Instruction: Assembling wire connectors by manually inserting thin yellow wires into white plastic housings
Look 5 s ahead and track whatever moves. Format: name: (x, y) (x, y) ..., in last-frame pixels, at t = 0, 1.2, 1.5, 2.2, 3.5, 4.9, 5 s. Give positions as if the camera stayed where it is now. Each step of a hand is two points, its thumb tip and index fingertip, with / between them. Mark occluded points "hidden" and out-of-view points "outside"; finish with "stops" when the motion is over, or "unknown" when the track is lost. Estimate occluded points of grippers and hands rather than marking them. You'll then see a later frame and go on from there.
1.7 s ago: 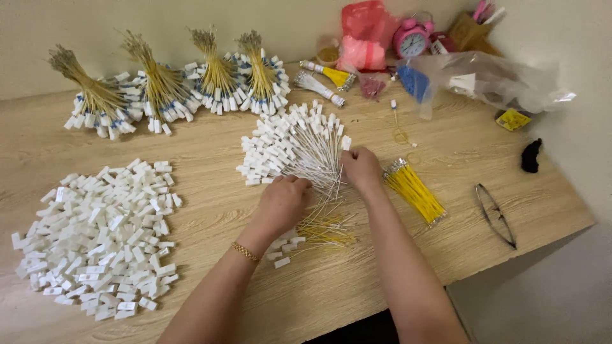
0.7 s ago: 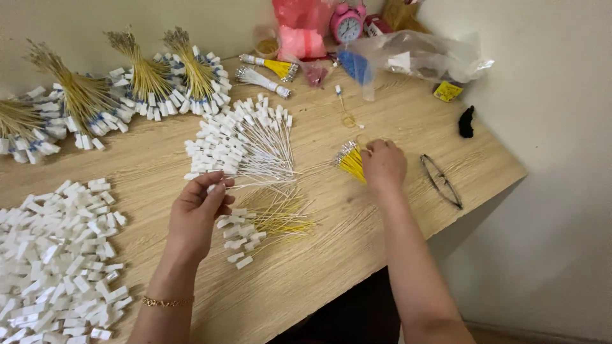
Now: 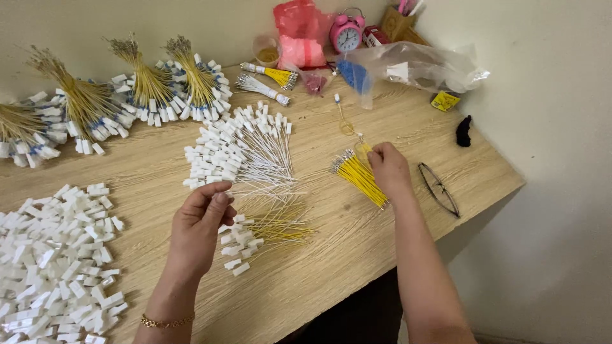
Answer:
small bunch of yellow wires: (366, 150) (364, 138) (375, 139) (350, 173) (271, 197) stops
white connector with wire: (226, 194) (230, 199) (231, 198) (232, 202) (238, 203) stops
left hand: (221, 196)/(226, 186) (234, 202)/(235, 190) (236, 202)/(237, 191) (239, 202)/(239, 192) (244, 201)/(249, 197) (234, 196)/(242, 193) (232, 195)/(240, 193)
right hand: (371, 156)/(373, 155) (363, 136)/(358, 142) (365, 139)/(365, 142) (346, 166)/(340, 163) (265, 202)/(262, 205) (254, 203)/(253, 202) (257, 205)/(256, 207)

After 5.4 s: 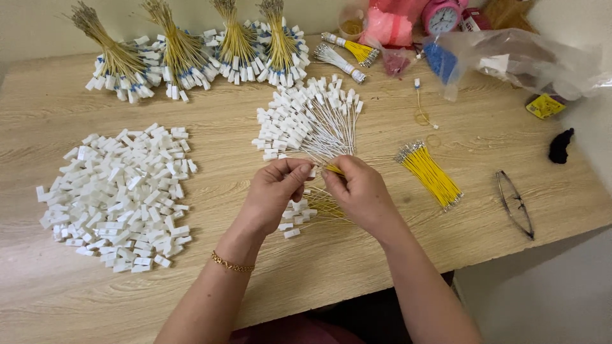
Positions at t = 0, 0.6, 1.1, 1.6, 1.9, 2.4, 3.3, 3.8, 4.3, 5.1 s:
small bunch of yellow wires: (334, 170) (321, 178) (321, 171) (331, 167) (338, 170) (342, 168) (336, 175) (334, 174) (366, 155) (341, 163)
white connector with wire: (312, 172) (303, 181) hidden hidden hidden hidden hidden hidden hidden hidden
white connector with wire: hidden hidden (285, 172) (303, 170) (308, 171) (306, 170) (312, 174) (313, 175) hidden hidden
left hand: (307, 166)/(312, 167) (295, 174)/(299, 171) (296, 176)/(301, 163) (307, 168)/(311, 167) (312, 168)/(314, 166) (301, 171)/(310, 157) (306, 170)/(313, 163) (307, 173)/(314, 167) (308, 172)/(313, 167) (300, 185)/(299, 172)
right hand: (326, 177)/(328, 176) (315, 186)/(320, 190) (317, 174)/(315, 186) (321, 170)/(319, 179) (318, 173)/(319, 172) (323, 177)/(325, 174) (321, 177)/(321, 172) (322, 176)/(325, 172) (356, 158)/(345, 157) (327, 170)/(327, 168)

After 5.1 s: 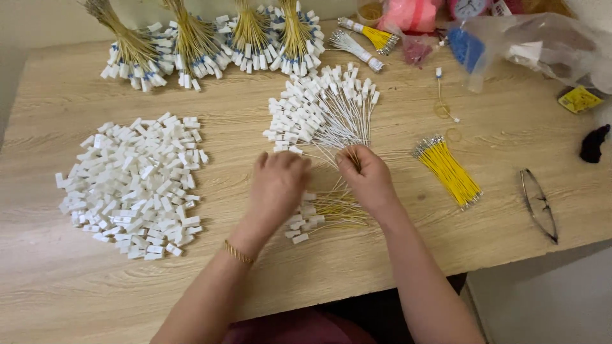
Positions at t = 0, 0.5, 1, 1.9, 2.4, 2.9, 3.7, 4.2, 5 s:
small bunch of yellow wires: (353, 159) (348, 162) (347, 165) (348, 168) (340, 166) (323, 172) (352, 161) (356, 165) (350, 166)
white connector with wire: hidden (291, 157) (317, 163) (314, 163) (316, 165) (305, 173) (303, 176) hidden hidden
white connector with wire: hidden hidden hidden hidden hidden hidden (306, 139) (311, 150) (317, 162)
left hand: (310, 179)/(309, 166) (298, 158)/(298, 156) (312, 165)/(314, 156) (309, 162)/(310, 152) (311, 165)/(312, 154) (295, 155)/(297, 145) (305, 142)/(310, 137) (308, 151)/(317, 142) (314, 156)/(321, 152)
right hand: (338, 165)/(339, 163) (327, 163)/(327, 161) (330, 165)/(333, 164) (330, 166)/(331, 166) (330, 169)/(332, 166) (322, 180)/(320, 180) (336, 160)/(333, 157) (337, 163)/(336, 158) (336, 163)/(336, 162)

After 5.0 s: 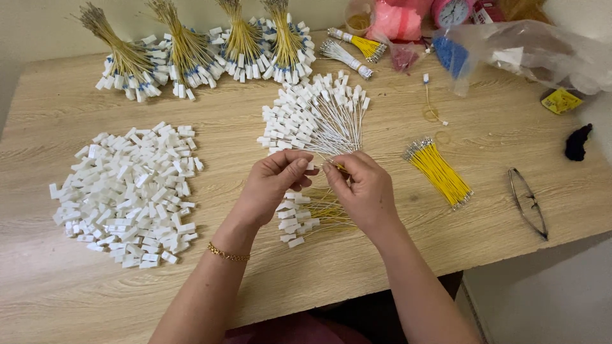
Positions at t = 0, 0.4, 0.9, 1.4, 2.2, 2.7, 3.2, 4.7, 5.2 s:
small bunch of yellow wires: (340, 169) (342, 170) (340, 169) (330, 170) (316, 177) (344, 162) (353, 162) (342, 165) (343, 165)
white connector with wire: (309, 166) (309, 166) (309, 167) (310, 170) (297, 178) (297, 178) (297, 178) hidden hidden
white connector with wire: hidden hidden hidden hidden hidden hidden (308, 140) (312, 157) (314, 158)
left hand: (305, 160)/(312, 157) (304, 160)/(312, 159) (305, 159)/(312, 159) (304, 164)/(311, 163) (294, 141)/(296, 134) (306, 143)/(308, 131) (307, 143)/(309, 138) (302, 142)/(312, 150) (305, 144)/(312, 151)
right hand: (327, 166)/(327, 166) (328, 167)/(328, 168) (327, 169)/(327, 168) (325, 174)/(325, 173) (319, 183)/(316, 183) (333, 161)/(333, 155) (336, 159)/(337, 156) (331, 166)/(330, 163) (330, 163)/(330, 160)

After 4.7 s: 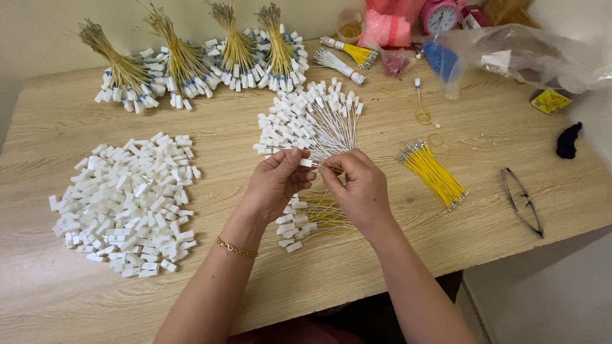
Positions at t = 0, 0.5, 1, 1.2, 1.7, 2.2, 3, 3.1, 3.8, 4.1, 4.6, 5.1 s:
small bunch of yellow wires: (336, 169) (336, 169) (336, 171) (333, 172) (316, 185) (337, 169) (345, 170) (345, 171) (344, 166) (336, 167) (334, 169) (332, 172)
white connector with wire: (306, 162) (308, 163) (309, 167) (311, 170) (292, 183) (292, 183) (292, 183) (292, 183) (292, 183) hidden hidden hidden
white connector with wire: hidden hidden hidden hidden hidden hidden (295, 154) (297, 154) (291, 149) (303, 157) (302, 160) (305, 166)
left hand: (297, 148)/(307, 156) (299, 150)/(307, 156) (302, 153)/(308, 161) (305, 157)/(308, 166) (286, 146)/(287, 140) (293, 158)/(292, 151) (296, 155)/(299, 154) (297, 156)/(300, 154) (292, 141)/(297, 136) (299, 146)/(305, 150) (294, 147)/(303, 154) (299, 154)/(303, 162)
right hand: (325, 170)/(324, 168) (324, 167)/(324, 165) (322, 170)/(322, 168) (322, 174)/(322, 172) (316, 190)/(313, 192) (328, 167)/(327, 164) (327, 169)/(327, 165) (327, 166)/(326, 163) (326, 163)/(327, 160) (323, 164)/(322, 161) (323, 165)/(324, 164) (321, 170)/(321, 171)

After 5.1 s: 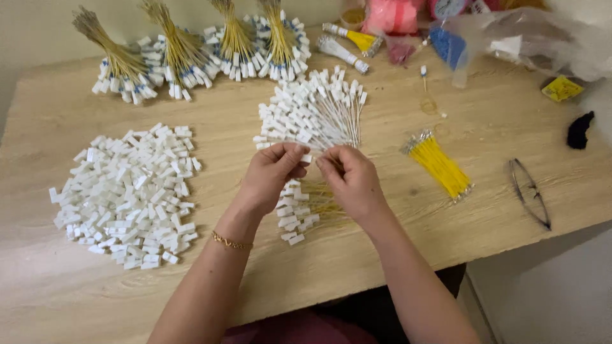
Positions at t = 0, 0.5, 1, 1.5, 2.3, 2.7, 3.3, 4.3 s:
small bunch of yellow wires: (334, 163) (322, 170) (314, 188) (328, 171) (331, 172) (327, 171) (325, 172) hidden
white connector with wire: (306, 158) (306, 170) (284, 193) hidden hidden hidden hidden hidden
white connector with wire: hidden hidden hidden (289, 165) (299, 163) (301, 163) (303, 165) hidden
left hand: (300, 145)/(304, 154) (301, 162)/(304, 166) (288, 184)/(289, 171) (288, 170)/(293, 160) (293, 157)/(297, 150) (297, 162)/(298, 152) (298, 163)/(299, 154) (303, 140)/(307, 133)
right hand: (323, 162)/(323, 163) (314, 170)/(313, 174) (311, 189)/(307, 189) (322, 170)/(324, 169) (319, 170)/(316, 166) (315, 169)/(312, 165) (315, 169)/(314, 169) (351, 162)/(350, 160)

